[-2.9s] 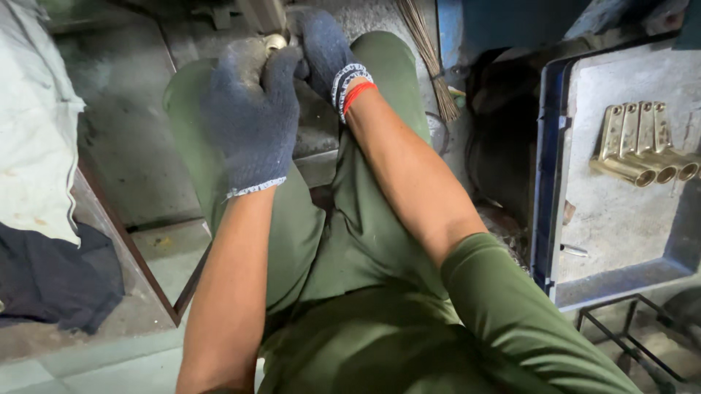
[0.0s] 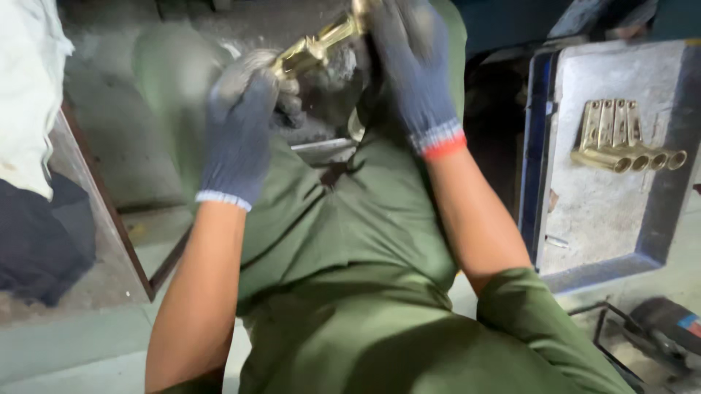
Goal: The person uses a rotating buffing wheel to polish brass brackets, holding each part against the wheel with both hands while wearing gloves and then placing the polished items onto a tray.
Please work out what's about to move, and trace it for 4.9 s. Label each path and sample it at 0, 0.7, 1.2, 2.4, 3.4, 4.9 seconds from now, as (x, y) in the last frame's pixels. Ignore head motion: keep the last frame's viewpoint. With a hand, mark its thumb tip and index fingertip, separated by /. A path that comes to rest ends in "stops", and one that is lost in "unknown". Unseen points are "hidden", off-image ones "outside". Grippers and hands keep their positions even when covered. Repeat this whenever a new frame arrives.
brass bracket with threaded end: (318, 46) (347, 156) outside (304, 10) (313, 68) outside
left hand: (267, 67)/(287, 66) (276, 155)/(277, 123) (254, 5)/(262, 2) outside (248, 28)/(272, 22) outside
right hand: (395, 53)/(381, 35) (425, 176)/(421, 139) outside/(346, 18) (288, 27)/(323, 27) (337, 111)/(354, 79) (295, 13)/(319, 5)

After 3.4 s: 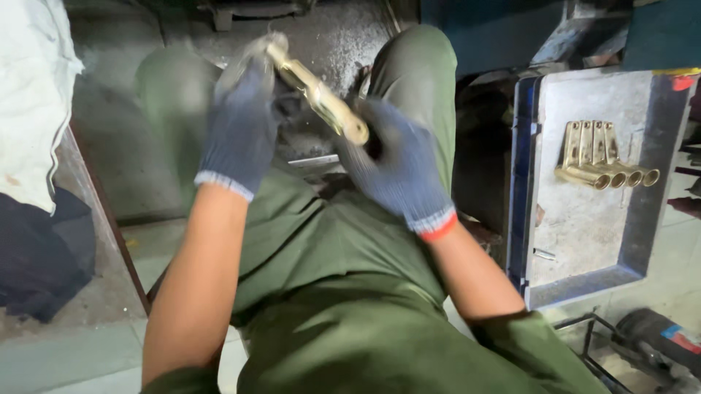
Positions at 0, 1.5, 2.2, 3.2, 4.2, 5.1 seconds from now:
brass bracket with threaded end: (318, 93) (304, 30) (358, 180) (361, 150) (309, 31) (365, 188)
left hand: (258, 56)/(280, 51) (292, 20)/(308, 17) (318, 144)/(323, 124) (324, 99)/(340, 88) (290, 0)/(307, 8) (317, 157)/(323, 128)
right hand: (340, 132)/(356, 103) (300, 42)/(323, 35) (375, 229)/(392, 190) (358, 209)/(381, 170) (304, 38)/(318, 26) (392, 240)/(386, 204)

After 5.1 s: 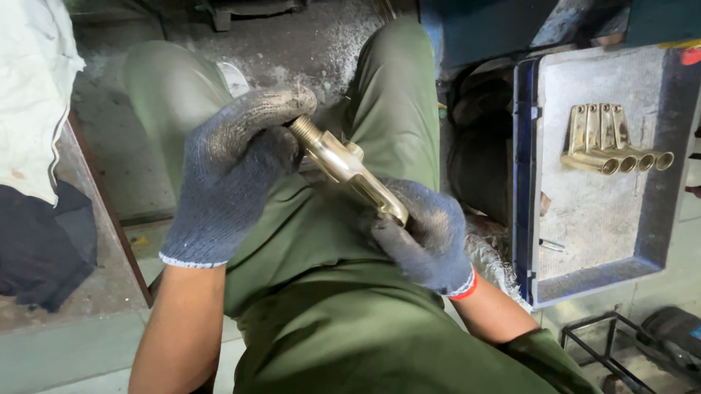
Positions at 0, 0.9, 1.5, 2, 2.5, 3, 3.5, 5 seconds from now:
brass bracket with threaded end: (346, 169) (342, 171) (329, 170) (324, 176) (240, 157) outside outside outside
reddish-brown polishing compound block: (544, 204) (544, 204) (544, 204) (544, 204) (544, 204) hidden hidden (608, 201)
left hand: (293, 136)/(298, 107) (284, 155)/(273, 126) (273, 127)/(281, 104) (273, 134)/(283, 108) (174, 169)/(163, 153) outside outside (335, 89)/(318, 92)
right hand: (377, 222)/(370, 185) (376, 204)/(375, 161) (367, 225)/(350, 195) (363, 238)/(347, 200) (352, 165)/(337, 139) (329, 137)/(323, 126) (332, 137)/(323, 132) (577, 188)/(581, 183)

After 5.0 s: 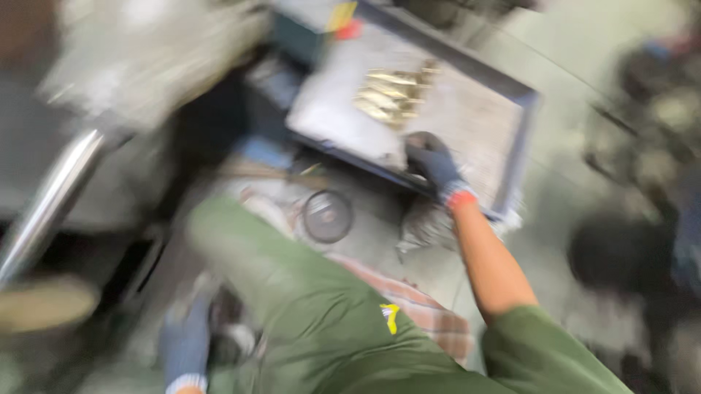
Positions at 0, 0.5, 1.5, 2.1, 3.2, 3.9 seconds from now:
brass bracket with angled tube: (380, 112) (380, 112) (380, 112) (380, 112) (389, 119) (252, 324)
reddish-brown polishing compound block: (416, 142) (103, 331) (428, 158) (400, 172) stops
left hand: (205, 289)/(203, 298) (107, 356)/(131, 329) (160, 334)/(171, 327) (176, 324)/(181, 321) (204, 290)/(202, 291) outside/(196, 360)
right hand: (403, 146)/(405, 135) (114, 343)/(128, 313) (414, 155)/(438, 142) (392, 125)/(417, 92) (392, 124)/(403, 107) (287, 316)/(257, 290)

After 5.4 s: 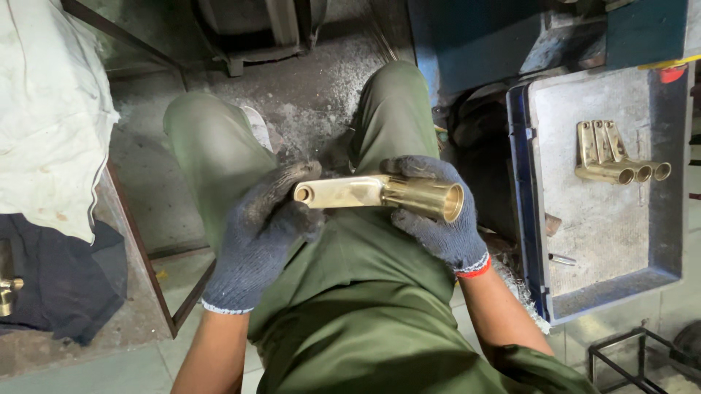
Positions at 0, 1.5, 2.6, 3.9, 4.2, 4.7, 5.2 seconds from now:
brass bracket with angled tube: (381, 192) (343, 69) (330, 101) (323, 77) (342, 56) (304, 62) (313, 60)
left hand: (303, 207)/(315, 169) (288, 61)/(299, 64) (255, 103)/(268, 100) (254, 80)/(268, 80) (271, 56)/(288, 66) (230, 52)/(248, 66) (236, 46)/(254, 72)
right hand: (395, 218)/(409, 163) (330, 31)/(358, 18) (344, 109)/(343, 87) (339, 79)/(341, 57) (356, 60)/(350, 31) (314, 53)/(308, 28) (320, 44)/(314, 33)

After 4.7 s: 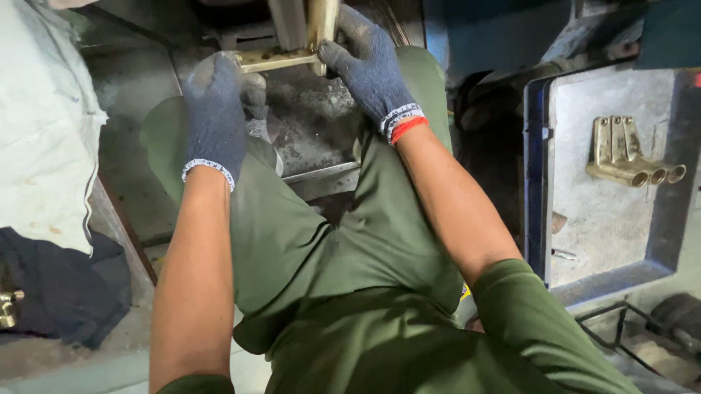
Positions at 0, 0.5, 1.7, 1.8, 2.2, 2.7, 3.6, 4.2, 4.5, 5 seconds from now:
brass bracket with angled tube: (310, 55) (320, 51) (319, 52) (328, 51) (346, 48) (389, 147) (346, 53) (307, 59) (344, 50) (317, 56)
left hand: (228, 53)/(249, 67) (235, 46)/(257, 76) (235, 49)/(253, 70) (248, 53)/(263, 71) (284, 64)/(299, 76) (290, 147)/(316, 134) (272, 52)/(286, 72) (226, 54)/(243, 74) (273, 60)/(286, 70) (235, 49)/(243, 72)
right hand: (323, 49)/(315, 19) (330, 40)/(323, 25) (329, 39)/(326, 34) (336, 38)/(333, 32) (356, 34)/(353, 29) (409, 165)/(423, 119) (362, 50)/(370, 38) (315, 49)/(330, 38) (352, 37)/(358, 39) (328, 34)/(330, 31)

